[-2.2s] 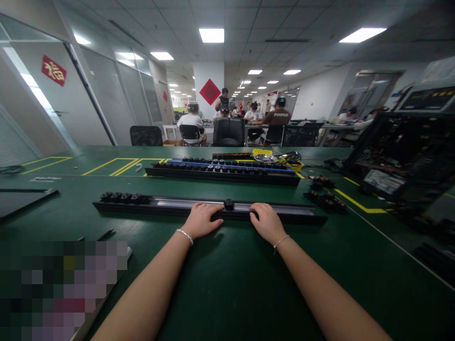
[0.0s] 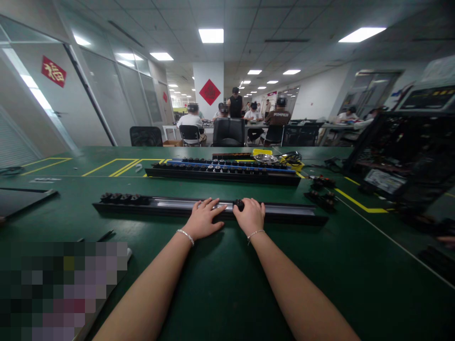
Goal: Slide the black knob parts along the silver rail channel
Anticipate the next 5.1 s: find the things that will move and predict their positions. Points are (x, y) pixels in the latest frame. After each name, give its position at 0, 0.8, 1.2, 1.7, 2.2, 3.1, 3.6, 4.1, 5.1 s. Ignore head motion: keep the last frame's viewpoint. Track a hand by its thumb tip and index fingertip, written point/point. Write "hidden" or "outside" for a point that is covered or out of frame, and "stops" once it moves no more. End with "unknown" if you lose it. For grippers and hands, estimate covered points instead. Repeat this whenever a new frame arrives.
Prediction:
black knob part: (239, 204) (246, 204) (248, 204) (251, 205) (252, 206) (255, 205) stops
right hand: (236, 206)/(239, 204) (244, 205)/(246, 203) (246, 205)/(248, 204) (249, 206)/(250, 206) (250, 206)/(252, 205) (252, 206)/(255, 205) (253, 206)/(255, 205) (253, 206)/(255, 206) (255, 206)/(258, 208)

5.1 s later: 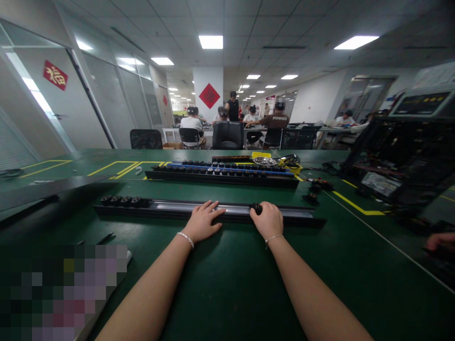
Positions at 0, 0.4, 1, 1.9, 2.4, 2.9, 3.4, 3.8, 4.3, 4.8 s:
black knob part: (257, 208) (259, 208) (263, 208) (269, 208) (271, 208) (274, 208) (278, 208) (282, 208) (289, 208) (294, 209)
right hand: (255, 209)/(257, 211) (256, 208)/(259, 211) (259, 208)/(263, 212) (265, 208)/(268, 212) (267, 209)/(270, 209) (270, 209)/(273, 210) (273, 209)/(277, 209) (278, 209)/(281, 209) (284, 209)/(288, 209) (289, 209)/(294, 209)

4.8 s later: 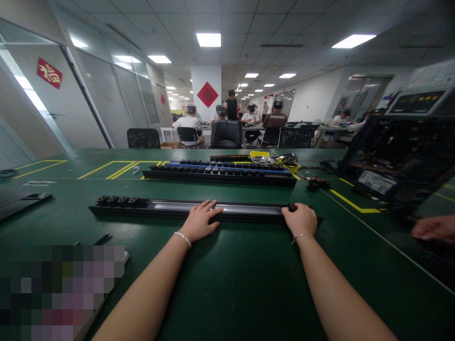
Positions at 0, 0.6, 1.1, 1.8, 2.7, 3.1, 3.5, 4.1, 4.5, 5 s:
black knob part: (291, 207) (296, 207) (301, 208) (305, 209) (316, 210) (318, 210) (322, 211) (331, 213) (337, 216) (335, 216)
right hand: (287, 208)/(292, 207) (290, 208)/(296, 207) (294, 208)/(301, 208) (298, 208)/(305, 209) (309, 209)/(316, 208) (310, 209)/(317, 208) (314, 210)/(320, 208) (323, 212)/(329, 211) (329, 215)/(334, 215) (316, 205)/(315, 199)

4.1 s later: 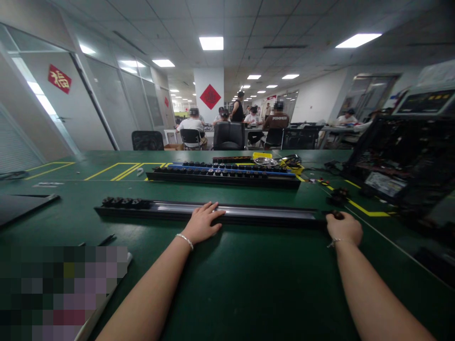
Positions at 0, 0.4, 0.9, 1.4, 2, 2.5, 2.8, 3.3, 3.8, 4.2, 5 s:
black knob part: (146, 204) (146, 204) (148, 204) (150, 204) (154, 205) (156, 204) (156, 204) (162, 205) (162, 204) (163, 204) (168, 204)
left hand: (220, 225)/(225, 211) (216, 219)/(220, 207) (157, 202)/(142, 200) (153, 205)/(148, 203) (155, 206)/(152, 202) (160, 206)/(158, 203) (162, 206)/(160, 202) (165, 206)/(164, 200) (166, 203)/(158, 198) (168, 204)/(159, 199) (172, 204)/(164, 199)
right hand: (328, 215)/(335, 215) (335, 219)/(340, 218) (321, 208)/(320, 202) (291, 214)/(286, 219) stops

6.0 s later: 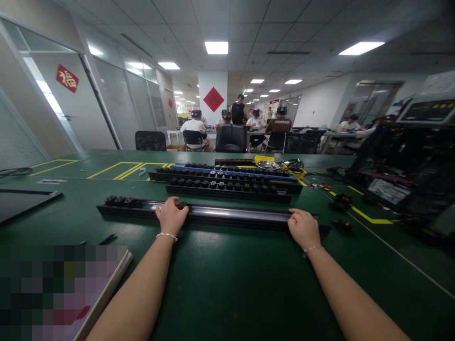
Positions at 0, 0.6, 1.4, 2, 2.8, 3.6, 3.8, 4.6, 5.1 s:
black knob part: (182, 206) (193, 207) (198, 208) (203, 209) (211, 209) (218, 210) (220, 210) (227, 210) (229, 210)
left hand: (185, 206)/(178, 200) (197, 208)/(190, 200) (199, 205)/(194, 211) (200, 205)/(196, 212) (205, 208)/(202, 213) (212, 215)/(211, 216) (213, 217)/(214, 215) (219, 223)/(222, 215) (220, 224)/(223, 216)
right hand: (293, 219)/(289, 224) (293, 219)/(290, 225) (293, 218)/(289, 225) (293, 218)/(289, 224) (293, 219)/(289, 225) (292, 218)/(289, 225) (292, 219)/(289, 225) (293, 219)/(288, 222) (244, 216)/(242, 208)

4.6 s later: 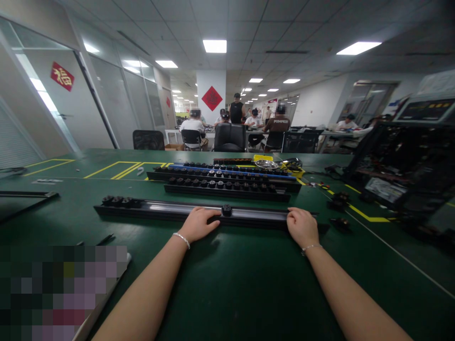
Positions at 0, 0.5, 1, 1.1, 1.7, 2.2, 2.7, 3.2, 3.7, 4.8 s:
black knob part: (227, 209) (228, 209) (229, 210) (230, 209) (234, 209) (236, 210) (240, 210) (245, 211) (255, 211) (258, 211)
right hand: (292, 217)/(288, 221) (244, 215)/(242, 207) (227, 210)/(230, 207) (228, 210)/(231, 207) (233, 211)/(236, 209) (235, 211)/(238, 210) (239, 211)/(242, 210) (244, 212)/(247, 211) (253, 212)/(255, 212) (257, 212)/(259, 212)

